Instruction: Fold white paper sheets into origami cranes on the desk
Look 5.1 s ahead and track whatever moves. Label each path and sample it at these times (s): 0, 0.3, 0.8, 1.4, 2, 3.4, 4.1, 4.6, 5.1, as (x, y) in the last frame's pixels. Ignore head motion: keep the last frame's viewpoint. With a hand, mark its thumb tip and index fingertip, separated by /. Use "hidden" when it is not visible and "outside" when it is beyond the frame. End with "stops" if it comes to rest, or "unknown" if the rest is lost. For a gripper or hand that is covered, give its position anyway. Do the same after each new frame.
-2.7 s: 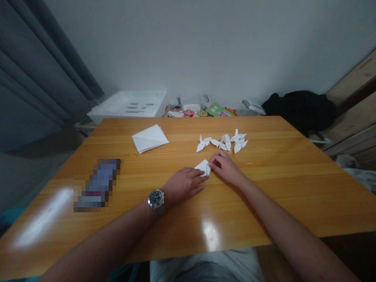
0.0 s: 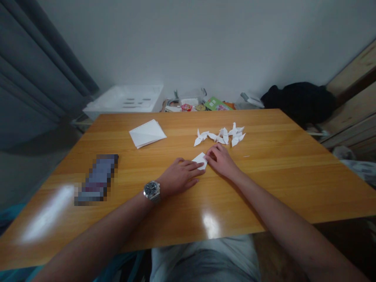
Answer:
left hand: (199, 180)/(206, 173) (198, 180)/(205, 172) (198, 181)/(205, 173) (198, 181)/(206, 172) (198, 184)/(205, 174) (196, 168)/(195, 166) (195, 165)/(197, 164) (197, 171)/(202, 167) (192, 170)/(198, 164)
right hand: (206, 157)/(208, 157) (205, 161)/(208, 155) (207, 157)/(205, 150) (205, 159)/(206, 149) (207, 157)/(207, 152) (201, 167)/(198, 165) (202, 168)/(198, 167) (205, 164)/(203, 166) (205, 164)/(200, 164)

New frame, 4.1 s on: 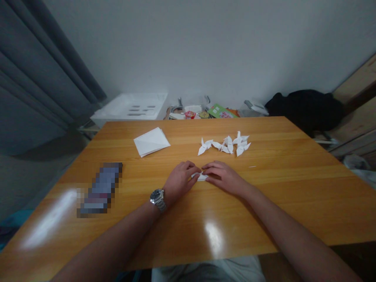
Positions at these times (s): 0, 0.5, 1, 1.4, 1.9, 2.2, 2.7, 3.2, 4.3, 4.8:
left hand: (199, 175)/(202, 173) (202, 181)/(207, 177) (196, 179)/(203, 174) (197, 182)/(202, 175) (206, 194)/(210, 181) (207, 195)/(212, 182) (211, 200)/(212, 181) (212, 200)/(212, 181) (213, 202)/(212, 182) (212, 197)/(211, 180)
right hand: (207, 178)/(202, 176) (209, 174)/(207, 176) (209, 174)/(205, 174) (211, 177)/(204, 171) (215, 171)/(208, 166) (215, 171)/(209, 167) (215, 171)/(208, 167) (215, 172)/(208, 169) (209, 171)/(210, 167) (209, 164)/(208, 163)

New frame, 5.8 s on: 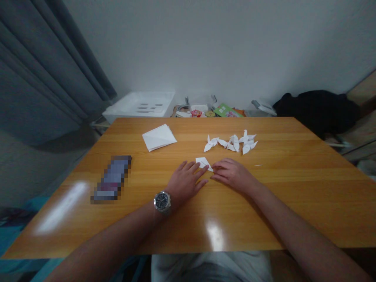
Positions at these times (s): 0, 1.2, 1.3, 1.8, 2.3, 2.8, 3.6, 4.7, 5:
partly folded white origami paper: (204, 164) (205, 166) (205, 166) (206, 167) (206, 169) (207, 171) stops
left hand: (208, 181)/(208, 167) (202, 167)/(201, 160) (203, 167)/(203, 161) (204, 165)/(202, 161) (208, 167)/(206, 168) (206, 165)/(207, 165) (207, 164)/(208, 166) (207, 163)/(206, 169) (207, 164)/(206, 170)
right hand: (214, 178)/(214, 178) (207, 166)/(208, 161) (207, 166)/(208, 161) (208, 165)/(210, 161) (209, 166)/(210, 168) (211, 165)/(210, 165) (211, 165)/(211, 163) (211, 165)/(212, 168) (208, 167)/(211, 174)

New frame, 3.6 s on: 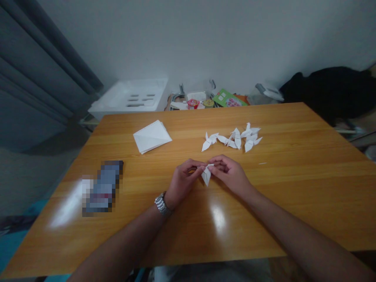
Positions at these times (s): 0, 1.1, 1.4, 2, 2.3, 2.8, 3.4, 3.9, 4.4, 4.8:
left hand: (206, 167)/(206, 168) (206, 167)/(204, 172) (205, 168)/(205, 172) (203, 164)/(204, 170) (203, 166)/(205, 169) (203, 168)/(203, 161) (208, 179)/(211, 167) (209, 181)/(210, 167) (206, 176)/(207, 165) (206, 176)/(207, 161)
right hand: (210, 168)/(210, 164) (210, 168)/(211, 170) (207, 170)/(210, 176) (210, 165)/(209, 173) (210, 165)/(208, 172) (209, 166)/(207, 166) (210, 166)/(209, 167) (212, 167)/(210, 165) (214, 162)/(213, 163) (213, 168)/(209, 165)

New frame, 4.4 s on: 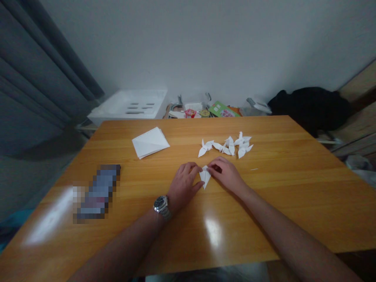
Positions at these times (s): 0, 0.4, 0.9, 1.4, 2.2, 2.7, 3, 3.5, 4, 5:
left hand: (202, 182)/(203, 171) (202, 182)/(203, 167) (198, 177)/(199, 174) (196, 180)/(201, 171) (204, 189)/(207, 184) (206, 182)/(208, 181) (205, 189)/(205, 186) (205, 187)/(206, 185) (205, 181)/(205, 183) (202, 173)/(200, 176)
right hand: (209, 169)/(209, 169) (209, 174)/(205, 171) (210, 178)/(203, 172) (211, 177)/(211, 176) (211, 186)/(208, 185) (210, 187)/(207, 185) (210, 187)/(208, 187) (210, 188)/(207, 186) (209, 189)/(205, 183) (208, 174)/(208, 176)

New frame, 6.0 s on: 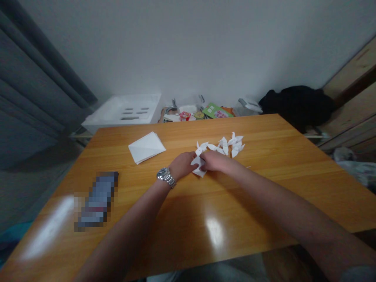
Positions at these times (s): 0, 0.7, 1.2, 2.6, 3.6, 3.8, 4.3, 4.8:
partly folded white origami paper: (199, 166) (198, 175) (198, 178) (200, 175) (202, 179) (203, 179) (205, 177) (201, 176)
left hand: (196, 165)/(198, 161) (193, 174)/(193, 168) (195, 175)/(194, 171) (197, 171)/(198, 164) (200, 172)/(198, 173) (199, 172)/(197, 174) (202, 172)/(199, 173) (195, 175)/(201, 169)
right hand: (203, 168)/(202, 164) (203, 174)/(204, 173) (202, 177)/(203, 175) (204, 171)/(201, 169) (204, 173)/(203, 168) (205, 170)/(204, 172) (207, 168)/(207, 170) (205, 173)/(204, 173)

